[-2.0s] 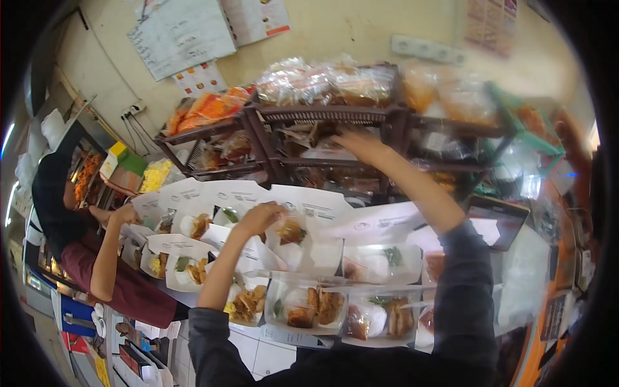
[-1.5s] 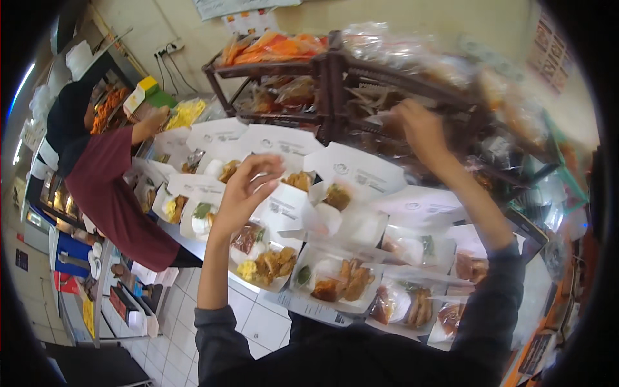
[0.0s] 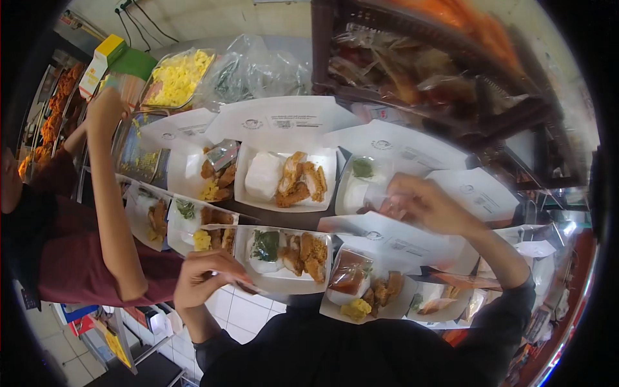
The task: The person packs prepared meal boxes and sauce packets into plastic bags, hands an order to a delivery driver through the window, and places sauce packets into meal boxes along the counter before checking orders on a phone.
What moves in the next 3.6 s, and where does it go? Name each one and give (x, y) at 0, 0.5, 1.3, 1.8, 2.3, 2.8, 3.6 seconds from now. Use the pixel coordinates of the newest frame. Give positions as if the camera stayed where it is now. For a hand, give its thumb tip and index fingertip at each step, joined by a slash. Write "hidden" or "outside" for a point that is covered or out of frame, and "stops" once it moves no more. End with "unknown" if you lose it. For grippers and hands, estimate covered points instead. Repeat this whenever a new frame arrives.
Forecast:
clear packet of brown sauce: (381, 203) (367, 176) stops
clear packet of brown sauce: (237, 281) (259, 245) (264, 237) stops
clear packet of brown sauce: hidden hidden (475, 95) (480, 244) (334, 183) (285, 159) (285, 159)
left hand: (236, 274)/(242, 274) (243, 230)/(243, 227) (308, 293)/(314, 290) (451, 321)/(472, 289) (309, 291)/(318, 273) (187, 246)/(180, 240) (304, 278)/(308, 273)
right hand: (398, 200)/(395, 196) (494, 162)/(494, 152) (504, 102)/(504, 94) (527, 257)/(525, 247) (332, 212)/(331, 203) (344, 191)/(326, 165) (505, 84)/(508, 80)

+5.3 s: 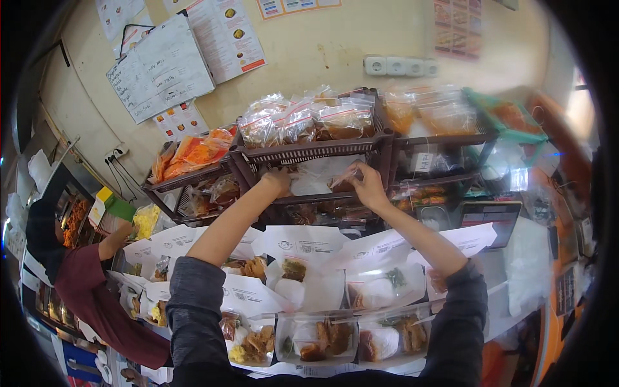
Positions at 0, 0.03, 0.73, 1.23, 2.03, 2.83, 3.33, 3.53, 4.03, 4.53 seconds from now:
zip bag of red-brown sauce: (343, 181) (343, 181) (347, 191) (353, 193) (364, 208) (347, 220) (216, 341) (195, 330) (207, 329) (354, 199)
bunch of small brown sauce packets: (282, 182) (282, 182) (294, 174) (300, 177) (319, 180) (214, 218) (209, 322) (191, 328) (178, 341) (183, 351)
left hand: (279, 191)/(285, 183) (280, 191)/(285, 180) (282, 169)/(290, 155) (293, 166)/(293, 158) (316, 179)/(309, 167) (201, 211)/(194, 208) (198, 315)/(209, 308) (181, 320)/(188, 313) (166, 333)/(173, 326) (169, 341)/(173, 335)
right hand: (349, 175)/(350, 168) (349, 174)/(350, 168) (353, 169)/(351, 164) (359, 174)/(359, 169) (375, 187)/(375, 184) (361, 199)/(362, 191) (209, 323)/(205, 319) (186, 315)/(187, 313) (211, 317)/(215, 313) (355, 189)/(351, 171)

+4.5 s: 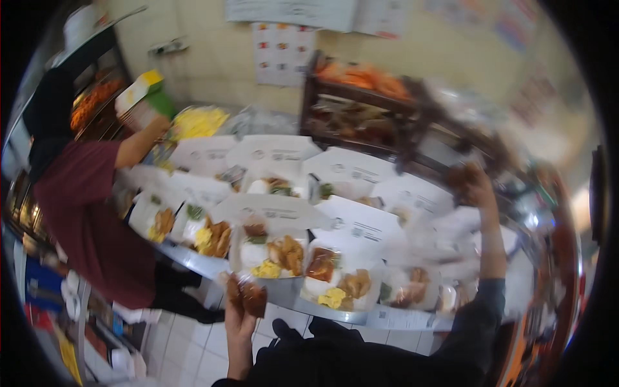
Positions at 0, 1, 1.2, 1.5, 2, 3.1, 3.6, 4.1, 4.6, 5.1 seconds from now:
zip bag of red-brown sauce: (462, 181) (469, 174) (371, 193) (149, 200) (182, 207) hidden hidden (216, 206) (205, 213) (170, 235)
bunch of small brown sauce packets: (249, 295) (159, 272) (139, 253) (140, 246) (162, 226) (155, 182) (167, 177) (160, 197) (115, 194) hidden
left hand: (227, 279)/(237, 272) (141, 270)/(144, 259) (125, 249)/(128, 240) (137, 239)/(135, 236) (170, 222)/(177, 212) (156, 179)/(158, 174) (170, 184)/(168, 173) (159, 191)/(159, 191) (116, 190)/(110, 188) (123, 217)/(119, 214)
right hand: (469, 175)/(466, 161) (471, 164)/(476, 156) (370, 180)/(376, 171) (169, 197)/(169, 182) (196, 205)/(193, 192) (183, 205)/(178, 177) (185, 203)/(189, 186) (216, 209)/(218, 204) (208, 211)/(207, 207) (175, 226)/(176, 221)

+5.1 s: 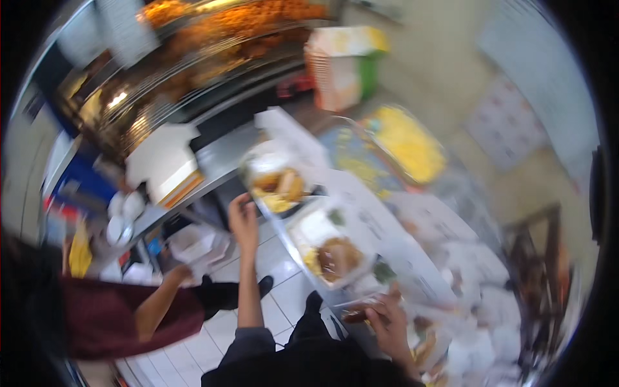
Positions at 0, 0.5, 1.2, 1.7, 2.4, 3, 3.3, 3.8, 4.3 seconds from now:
zip bag of red-brown sauce: (356, 312) (515, 364) hidden hidden hidden hidden hidden hidden hidden
left hand: (250, 202)/(243, 194) (294, 228)/(292, 215) outside outside outside outside outside outside outside
right hand: (371, 308)/(371, 298) (524, 362)/(519, 360) unknown

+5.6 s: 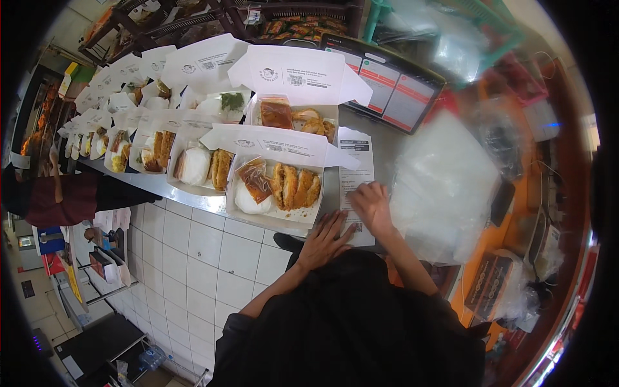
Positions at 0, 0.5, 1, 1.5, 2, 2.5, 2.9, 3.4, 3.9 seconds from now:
katsu meal box with orange lid: (277, 189) (277, 189) (277, 189) (272, 194) (287, 209) (274, 203) (263, 204) (138, 190) (138, 190)
left hand: (349, 244)/(354, 222) (350, 243)/(354, 221) (328, 249)/(343, 232) (255, 208)/(271, 171) (275, 233)/(298, 189) (221, 146)/(233, 131) (242, 225)/(244, 207) (233, 213)/(235, 200) (192, 182)/(186, 174)
right hand: (356, 195)/(354, 189) (361, 205)/(359, 199) (369, 178)/(361, 164) (298, 231)/(305, 200) (312, 239)/(313, 197) (372, 189)/(379, 175) (343, 221)/(348, 217) (342, 204)/(349, 198) (353, 198)/(354, 195)

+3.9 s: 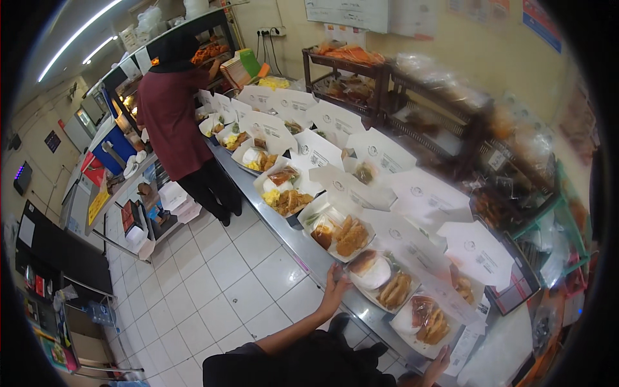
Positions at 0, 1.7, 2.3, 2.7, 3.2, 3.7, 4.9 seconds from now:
left hand: (345, 274)/(335, 260) (349, 272)/(342, 263) (347, 274)/(339, 265) (346, 274)/(338, 265) (344, 274)/(336, 266) (343, 275)/(336, 266) (351, 258)/(347, 254)
right hand: (447, 345)/(443, 342) (429, 351)/(442, 347) (427, 342)/(445, 337) (422, 347)/(442, 342) (420, 352)/(441, 347) (414, 361)/(437, 355) (424, 338)/(436, 334)

